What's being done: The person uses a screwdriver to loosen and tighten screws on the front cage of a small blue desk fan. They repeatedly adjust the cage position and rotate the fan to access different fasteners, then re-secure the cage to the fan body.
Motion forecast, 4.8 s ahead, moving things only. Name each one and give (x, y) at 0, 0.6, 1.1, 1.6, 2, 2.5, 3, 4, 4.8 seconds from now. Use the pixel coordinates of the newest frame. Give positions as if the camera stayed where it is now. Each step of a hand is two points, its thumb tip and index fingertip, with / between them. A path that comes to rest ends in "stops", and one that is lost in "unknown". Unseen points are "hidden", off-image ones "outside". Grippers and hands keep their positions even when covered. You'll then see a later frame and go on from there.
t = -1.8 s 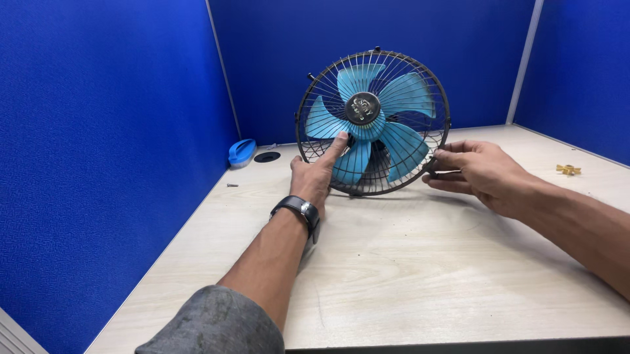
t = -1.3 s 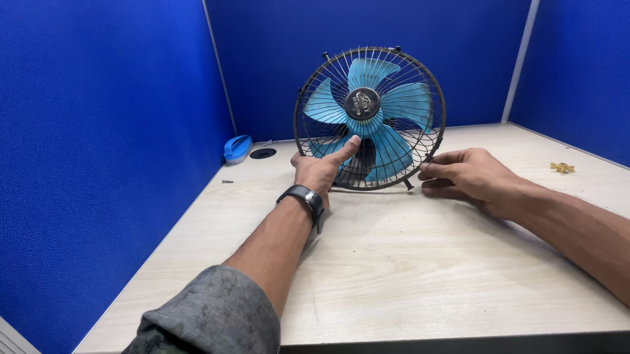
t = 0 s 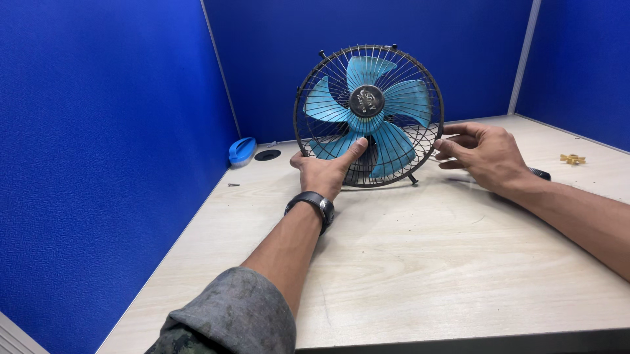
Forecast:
right hand: (442, 145)/(441, 132) (443, 146)/(436, 140) (441, 148)/(441, 144) (440, 147)/(440, 145) (441, 147)/(438, 140) (445, 148)/(439, 137) (439, 146)/(438, 136) (442, 146)/(432, 144) (441, 144)/(437, 144)

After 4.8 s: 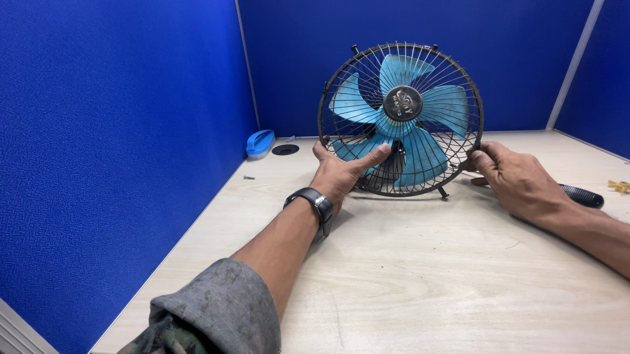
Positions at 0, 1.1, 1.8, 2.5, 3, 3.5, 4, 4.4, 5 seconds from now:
black-handled screwdriver: (572, 194) (572, 194) (572, 194) (572, 194) (572, 194) (572, 194) (506, 178) (579, 208) (541, 224)
right hand: (476, 157)/(470, 155) (473, 152)/(478, 161) (500, 168)/(504, 156) (476, 152)/(469, 172) (477, 151)/(478, 173) (479, 152)/(481, 172) (491, 180)/(502, 180) (523, 162)/(521, 158) (494, 165)/(475, 177)

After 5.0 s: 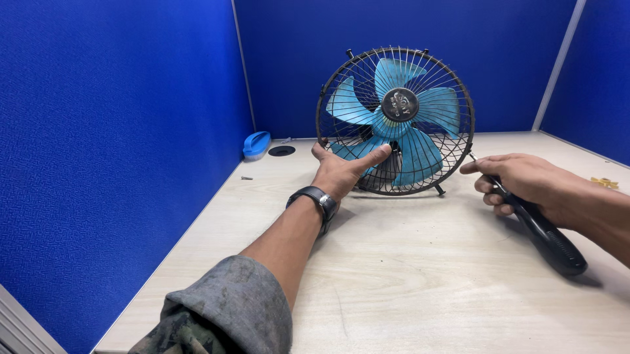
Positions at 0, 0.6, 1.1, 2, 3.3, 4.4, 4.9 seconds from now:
black-handled screwdriver: (530, 218) (519, 217) (532, 217) (539, 209) (538, 209) (536, 204) (538, 208)
right hand: (485, 164)/(467, 176) (474, 157)/(459, 166) (477, 149)/(465, 168) (463, 151)/(464, 164) (468, 147)/(470, 162) (468, 147)/(474, 176) (463, 145)/(475, 175)

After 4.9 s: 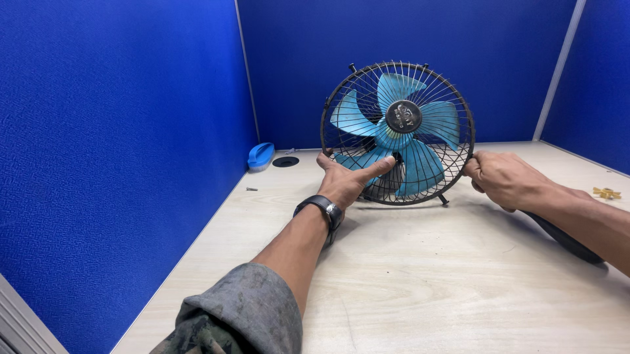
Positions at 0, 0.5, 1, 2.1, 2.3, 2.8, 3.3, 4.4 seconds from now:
black-handled screwdriver: (541, 222) (540, 217) (532, 214) (538, 213) (485, 187) (484, 184) (490, 182) (548, 220)
right hand: (466, 156)/(478, 186) (466, 159)/(463, 173) (470, 156)/(473, 185) (469, 160)/(464, 177) (474, 162)/(471, 186) (473, 160)/(458, 176) (476, 163)/(464, 175) (473, 163)/(488, 186)

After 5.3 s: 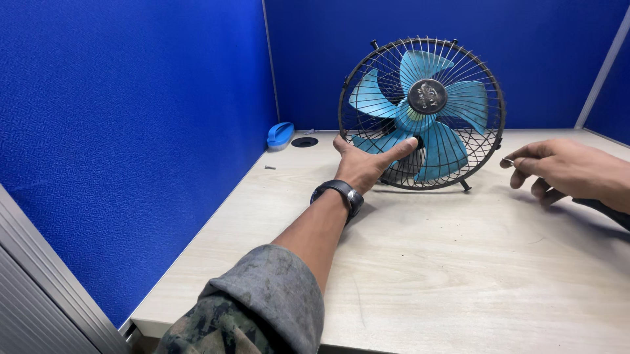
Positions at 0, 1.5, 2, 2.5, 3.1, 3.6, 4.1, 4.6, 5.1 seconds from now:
small desk fan with blue blades and black wire cage: (426, 101) (423, 100) (419, 98) (417, 97) stops
black-handled screwdriver: (586, 203) (552, 208) (557, 209) (553, 208) (545, 205) (559, 200) (553, 202) (562, 208) (481, 157)
left hand: (413, 145)/(334, 136) (458, 176)/(457, 169) (452, 174)/(451, 169) (454, 175)/(450, 171) (456, 171)/(439, 179) (459, 169)/(443, 175) (455, 168)/(444, 174) stops
right hand: (524, 162)/(518, 171) (507, 142)/(489, 159) (508, 129)/(496, 159) (499, 143)/(492, 155) (498, 149)/(477, 161) (487, 138)/(478, 158) (487, 133)/(480, 165) (487, 142)/(488, 163) (484, 139)/(488, 161)

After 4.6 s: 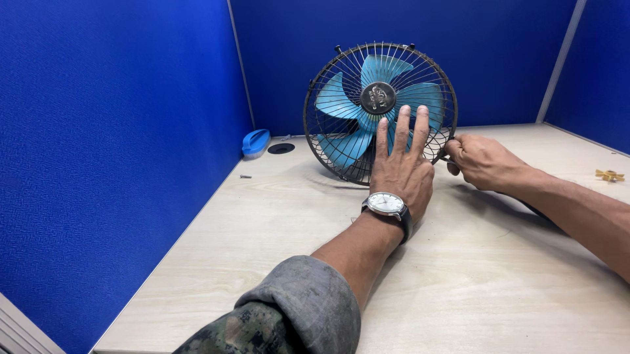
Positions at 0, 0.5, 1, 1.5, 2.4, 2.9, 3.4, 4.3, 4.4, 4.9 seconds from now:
black-handled screwdriver: (527, 206) (449, 160) (545, 207) (523, 194) (456, 168) (458, 164) (456, 167) (454, 172) (454, 172) (498, 194)
right hand: (454, 144)/(456, 165) (450, 142)/(455, 163) (459, 152)/(457, 162) (448, 137)/(441, 157) (447, 140)/(457, 169) (451, 138)/(448, 161) (449, 148)/(449, 158) (443, 145)/(441, 165) (442, 150)/(441, 164) (436, 145)/(433, 168)

